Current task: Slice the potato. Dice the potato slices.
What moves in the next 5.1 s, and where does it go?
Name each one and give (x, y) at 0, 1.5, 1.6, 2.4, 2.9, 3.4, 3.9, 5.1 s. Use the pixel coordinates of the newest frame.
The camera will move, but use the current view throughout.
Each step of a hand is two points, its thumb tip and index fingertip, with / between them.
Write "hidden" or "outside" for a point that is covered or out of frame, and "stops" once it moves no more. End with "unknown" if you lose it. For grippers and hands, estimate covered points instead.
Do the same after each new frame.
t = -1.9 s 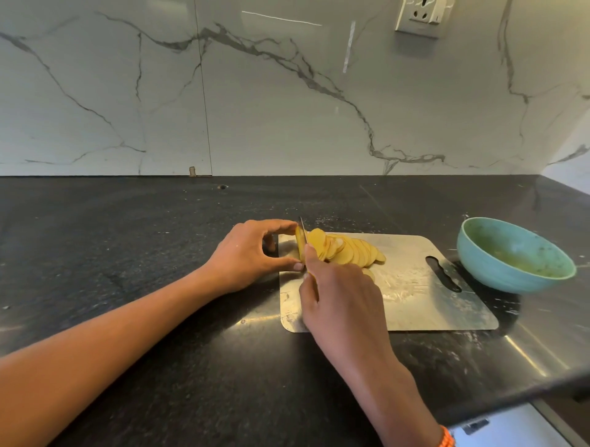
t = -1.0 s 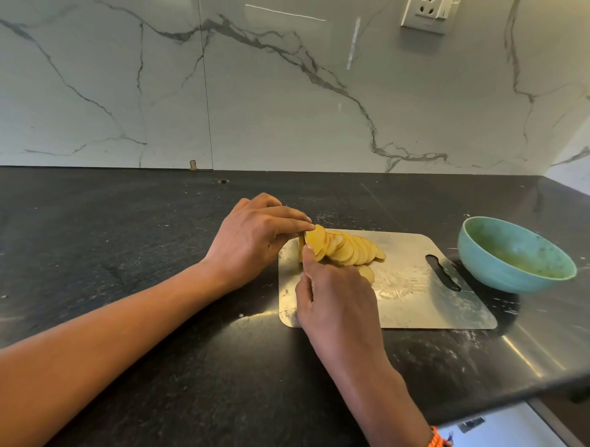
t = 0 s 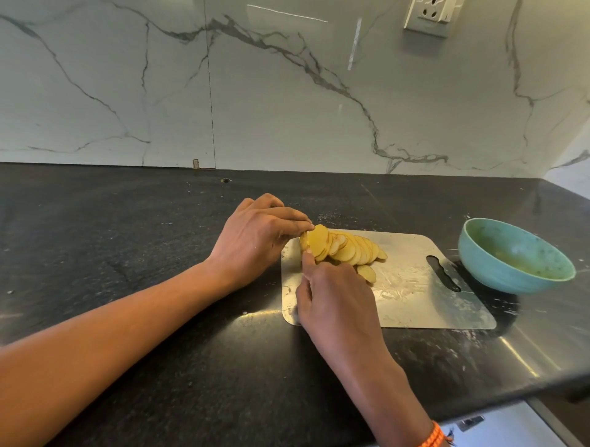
yellow-handled knife: (306, 248) (314, 263) (314, 264) (331, 254) (388, 251) (405, 265) (419, 266) (380, 249)
bunch of potato slices: (343, 246) (343, 246) (343, 246) (341, 245) (351, 246) (355, 248) (351, 248) (336, 231)
left hand: (296, 228)/(311, 220) (307, 253)/(303, 246) (307, 248)/(305, 247) (306, 258)/(316, 223) (355, 247)/(343, 215) (336, 225)/(337, 216) (324, 217)/(327, 214) (333, 247)/(331, 212)
right hand: (296, 271)/(300, 233) (309, 266)/(316, 240) (311, 266)/(316, 240) (322, 257)/(332, 228) (389, 256)/(391, 232) (409, 270)/(409, 249) (423, 271)/(421, 252) (383, 254)/(380, 231)

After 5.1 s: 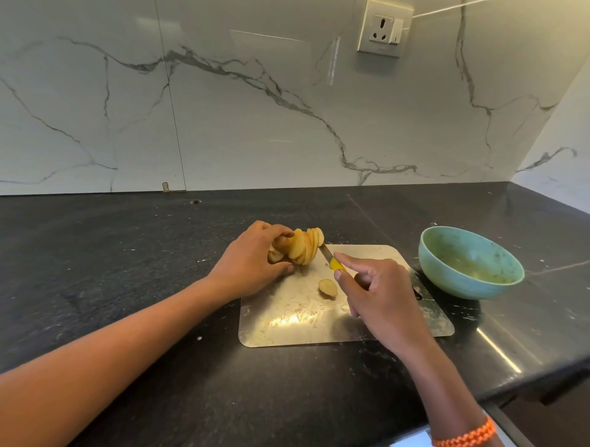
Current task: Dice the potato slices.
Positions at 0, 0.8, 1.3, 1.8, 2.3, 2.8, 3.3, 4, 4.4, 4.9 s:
yellow-handled knife: (335, 264) (328, 262) (331, 264) (330, 266) (353, 269) (361, 271) (366, 270) (368, 285) (363, 290) (360, 291)
bunch of potato slices: (298, 247) (286, 248) (286, 250) (284, 249) (285, 249) (278, 248) stops
potato end slice: (327, 288) (327, 288) (327, 288) (327, 288) (327, 288) hidden hidden (343, 270) stops
left hand: (295, 263)/(293, 229) (281, 243)/(276, 230) (277, 239)/(268, 237) (277, 239)/(272, 227) (277, 235)/(270, 223) (341, 280)/(345, 272) (358, 267)/(354, 265) (346, 263)/(339, 245) (348, 262)/(339, 246) (349, 262)/(342, 249)
right hand: (336, 269)/(335, 246) (332, 267)/(331, 243) (334, 271)/(332, 247) (332, 273)/(331, 248) (356, 274)/(356, 252) (363, 278)/(363, 254) (365, 277)/(365, 254) (368, 297)/(370, 264) (364, 297)/(360, 266) (359, 300)/(356, 268)

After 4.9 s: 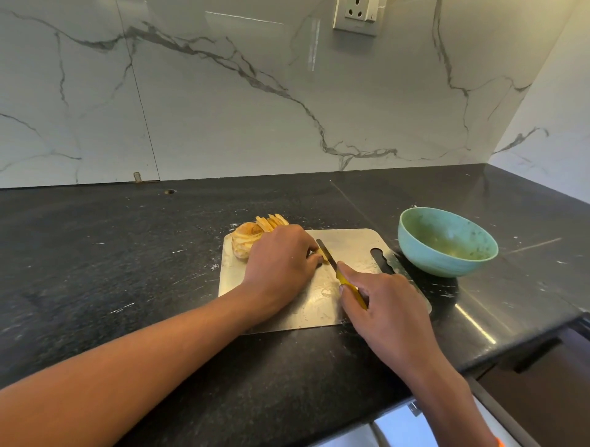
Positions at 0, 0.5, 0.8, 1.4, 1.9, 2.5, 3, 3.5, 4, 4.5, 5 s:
yellow-handled knife: (339, 275) (340, 275) (339, 278) (360, 306) (369, 297) (383, 280) (374, 280) (348, 274) (344, 280) (342, 283) (361, 306)
potato end slice: (323, 257) (323, 257) (326, 257) (331, 260) (337, 262) (332, 260) (334, 259) (328, 257) (327, 257) (331, 259) (332, 261)
left hand: (328, 246)/(322, 234) (325, 245)/(320, 232) (323, 249)/(321, 248) (327, 251)/(323, 247) (333, 254)/(330, 250) (324, 253)/(348, 250) (338, 248)/(334, 239) (316, 233)/(317, 230) (320, 242)/(322, 238) (326, 246)/(318, 249) (328, 246)/(321, 246)
right hand: (339, 283)/(335, 252) (340, 284)/(335, 254) (340, 282)/(332, 255) (364, 319)/(355, 287) (371, 305)/(366, 270) (385, 288)/(388, 259) (372, 287)/(375, 257) (351, 279)/(345, 250) (345, 285)/(338, 257) (345, 290)/(337, 262) (364, 317)/(355, 285)

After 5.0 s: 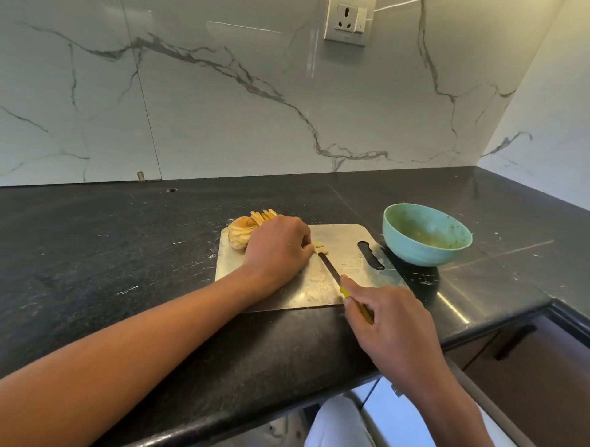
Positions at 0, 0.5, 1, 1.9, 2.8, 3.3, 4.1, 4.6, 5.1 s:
yellow-handled knife: (343, 288) (352, 260) (285, 286) (308, 265) (344, 252) (346, 252) (347, 253) (353, 252) (353, 252)
potato end slice: (319, 249) (319, 249) (261, 274) (270, 280) stops
round potato slice: hidden hidden hidden hidden (295, 208) (317, 247) (316, 257) stops
left hand: (317, 237)/(310, 237) (319, 245)/(313, 241) (266, 199)/(267, 198) (253, 220)/(249, 213) (295, 212)/(296, 204) (312, 239)/(319, 239) (304, 235)/(325, 237) (315, 238)/(327, 237) (308, 246)/(319, 231)
right hand: (345, 297)/(338, 269) (355, 264)/(355, 245) (292, 295)/(287, 268) (315, 273)/(313, 250) (352, 258)/(351, 242) (355, 257)/(355, 242) (353, 259)/(355, 243) (361, 257)/(362, 243) (360, 257)/(362, 242)

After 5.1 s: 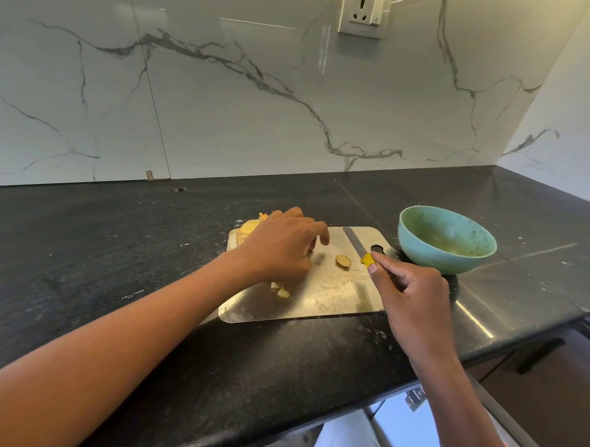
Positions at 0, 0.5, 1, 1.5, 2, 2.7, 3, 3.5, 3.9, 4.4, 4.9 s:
yellow-handled knife: (367, 259) (370, 255) (358, 259) (348, 268) (346, 274) (358, 297) (367, 298) (372, 266) stops
small potato slice: (343, 262) (342, 260) (329, 250) hidden hidden hidden hidden hidden hidden hidden hidden
left hand: (319, 251)/(331, 235) (359, 261)/(345, 243) (344, 247)/(332, 231) (325, 241)/(320, 234) (327, 243)/(325, 236) (332, 243)/(325, 239) (333, 245)/(326, 240) (334, 243)/(332, 230) (328, 243)/(335, 243) (336, 250)/(350, 248) (342, 242)/(334, 236)
right hand: (375, 264)/(376, 248) (376, 263)/(380, 244) (361, 267)/(363, 244) (350, 282)/(348, 254) (347, 286)/(343, 260) (361, 314)/(355, 283) (371, 314)/(366, 283) (378, 276)/(378, 252) stops

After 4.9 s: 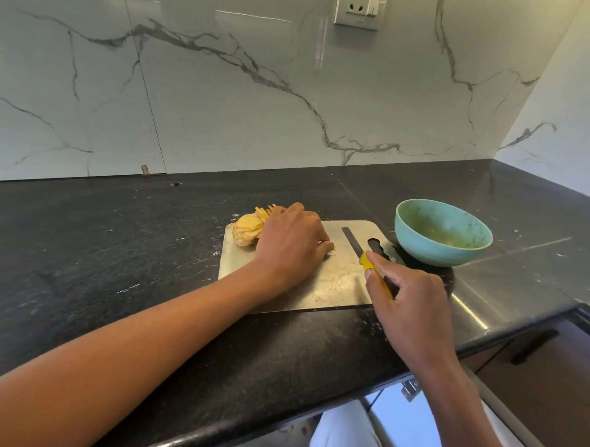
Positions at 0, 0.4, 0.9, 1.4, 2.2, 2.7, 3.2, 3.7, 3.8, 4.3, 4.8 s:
yellow-handled knife: (365, 260) (343, 265) (340, 268) (337, 269) (371, 265) (348, 279) (316, 291) (354, 265) (347, 267) (336, 258) (332, 263)
round potato slice: (327, 252) (324, 247) (326, 248) (330, 248) (331, 251) (300, 267) (275, 278) stops
round potato slice: hidden hidden hidden hidden hidden (295, 244) (294, 246) (314, 249) (315, 249) (319, 244) (318, 245)
left hand: (338, 236)/(331, 229) (320, 234)/(320, 229) (326, 239)/(319, 232) (329, 239)/(322, 233) (331, 243)/(324, 242) (298, 241)/(304, 229) (298, 244)/(302, 231) (323, 244)/(312, 235) (321, 245)/(313, 236) (325, 244)/(314, 234) (324, 244)/(312, 239)
right hand: (371, 268)/(372, 245) (344, 279)/(343, 255) (340, 282)/(340, 257) (336, 289)/(337, 261) (379, 278)/(378, 251) (361, 291)/(355, 269) (331, 304)/(325, 276) (354, 276)/(357, 254) (347, 277)/(349, 256) (334, 263)/(334, 235) (333, 269)/(327, 242)

